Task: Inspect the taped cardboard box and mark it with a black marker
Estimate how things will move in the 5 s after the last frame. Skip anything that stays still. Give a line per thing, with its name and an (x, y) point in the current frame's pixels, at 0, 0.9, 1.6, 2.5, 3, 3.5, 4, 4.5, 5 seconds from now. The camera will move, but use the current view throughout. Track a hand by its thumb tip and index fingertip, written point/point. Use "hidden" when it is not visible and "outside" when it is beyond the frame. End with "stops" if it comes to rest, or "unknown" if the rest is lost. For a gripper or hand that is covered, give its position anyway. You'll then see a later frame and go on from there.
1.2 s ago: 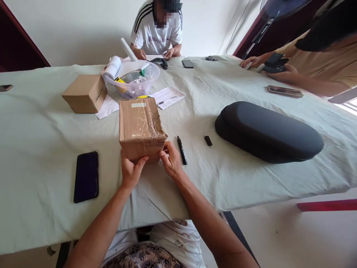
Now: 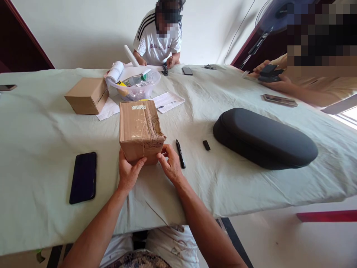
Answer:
taped cardboard box with black scribbles: (141, 132) (142, 133) (142, 131) (143, 132) (143, 132) (141, 133) (136, 125) (136, 132) (138, 140)
right hand: (156, 154)/(157, 151) (153, 156)/(156, 151) (154, 156)/(157, 151) (157, 155)/(160, 153) (157, 155)/(159, 150) (154, 154)/(158, 149) (148, 154)/(152, 149) (152, 156)/(156, 136) (159, 149)/(160, 136)

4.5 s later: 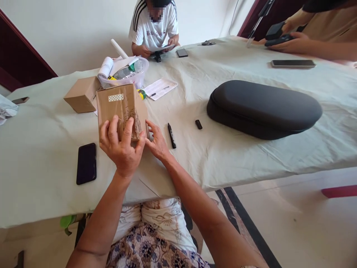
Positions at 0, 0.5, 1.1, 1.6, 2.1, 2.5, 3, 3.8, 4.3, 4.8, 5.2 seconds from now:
taped cardboard box with black scribbles: (121, 118) (128, 127) (132, 124) (135, 126) (133, 124) (134, 123) (128, 121) (134, 123) (134, 122) (124, 122) (129, 121)
left hand: (143, 132)/(130, 121) (102, 128)/(102, 126) (127, 132)/(106, 126) (133, 135)/(113, 133) (124, 133)/(111, 132) (121, 132)/(112, 131) (119, 135)/(99, 127) (127, 137)/(106, 129) (132, 137)/(110, 129) (129, 138)/(119, 124) (137, 141)/(125, 125)
right hand: (139, 138)/(144, 121) (145, 131)/(147, 120) (146, 132)/(151, 121) (150, 132)/(158, 123) (151, 130)/(159, 122) (151, 136)/(156, 130) (153, 133)/(156, 121) (145, 136)/(163, 122) (153, 132)/(163, 122) (141, 143)/(136, 132) (145, 136)/(165, 114)

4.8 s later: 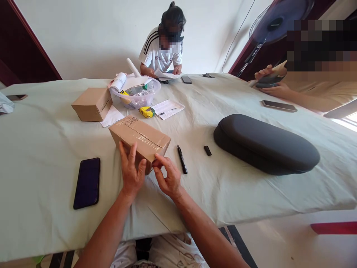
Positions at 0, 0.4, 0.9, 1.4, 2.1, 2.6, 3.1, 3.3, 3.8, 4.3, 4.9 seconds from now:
taped cardboard box with black scribbles: (141, 141) (146, 141) (149, 143) (149, 140) (140, 137) (147, 134) (151, 137) (149, 137) (148, 137) stops
left hand: (144, 159)/(132, 142) (152, 164)/(141, 145) (147, 165)/(142, 147) (142, 160)/(138, 144) (127, 155)/(122, 141) (128, 152)/(125, 143) (151, 160)/(131, 147) (147, 157)/(129, 147) (135, 154)/(130, 147) (127, 153)/(132, 153) (124, 151)/(127, 155)
right hand: (157, 167)/(155, 155) (162, 160)/(183, 139) (171, 154)/(171, 145) (170, 151)/(167, 143) (163, 152)/(161, 145) (166, 151)/(170, 139) (153, 159)/(165, 144) (156, 158)/(166, 142) (166, 156)/(167, 143) (165, 160)/(166, 147) (161, 164)/(164, 151)

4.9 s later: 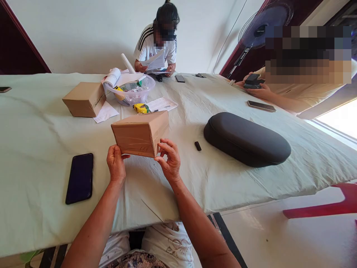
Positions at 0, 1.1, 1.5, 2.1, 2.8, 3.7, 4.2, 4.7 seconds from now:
taped cardboard box with black scribbles: (141, 134) (143, 131) (146, 134) (138, 136) (134, 131) (140, 132) (141, 133) (138, 139)
left hand: (118, 146)/(121, 150) (115, 145)/(111, 150) (111, 144)/(116, 142) (111, 143)/(117, 142) (123, 144)/(112, 138) (131, 148)/(111, 138) (116, 144)/(115, 147) (107, 142)/(110, 150)
right hand: (154, 158)/(157, 146) (175, 142)/(175, 139) (178, 140)/(176, 140) (164, 144)/(163, 144) (158, 147)/(160, 146) (155, 148)/(162, 146) (163, 144)/(164, 148) (161, 145)/(165, 156)

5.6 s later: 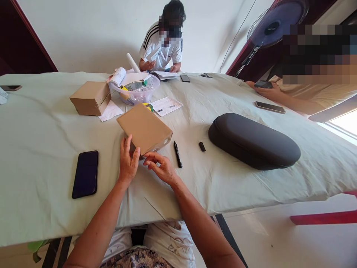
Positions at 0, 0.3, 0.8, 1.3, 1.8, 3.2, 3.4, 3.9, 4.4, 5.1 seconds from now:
taped cardboard box with black scribbles: (144, 130) (149, 132) (150, 133) (149, 135) (144, 134) (150, 124) (152, 126) (149, 130) (140, 135) (146, 135)
left hand: (138, 148)/(130, 136) (143, 151)/(136, 138) (145, 152)/(135, 140) (144, 151)/(131, 140) (135, 147)/(128, 139) (141, 151)/(127, 132) (145, 154)/(130, 133) (136, 152)/(124, 132) (114, 144)/(120, 143) (115, 143)/(118, 149)
right hand: (146, 162)/(143, 156) (153, 156)/(150, 150) (156, 150)/(172, 136) (160, 149)/(168, 140) (163, 148)/(162, 144) (178, 142)/(174, 141) (178, 141)/(174, 141) (175, 145)/(172, 142) (154, 160)/(159, 147) (180, 141)/(180, 141)

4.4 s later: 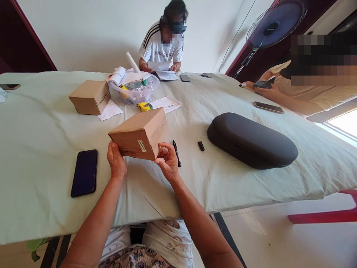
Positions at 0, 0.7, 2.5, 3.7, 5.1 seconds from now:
taped cardboard box with black scribbles: (139, 134) (145, 134) (142, 135) (150, 135) (150, 133)
left hand: (114, 143)/(120, 142) (114, 141)/(117, 148) (113, 140)/(121, 134) (127, 143)/(124, 134) (140, 146)/(125, 133)
right hand: (153, 159)/(158, 146) (179, 140)/(179, 140) (170, 144)/(168, 147) (175, 139)/(174, 148) (181, 148)/(178, 142)

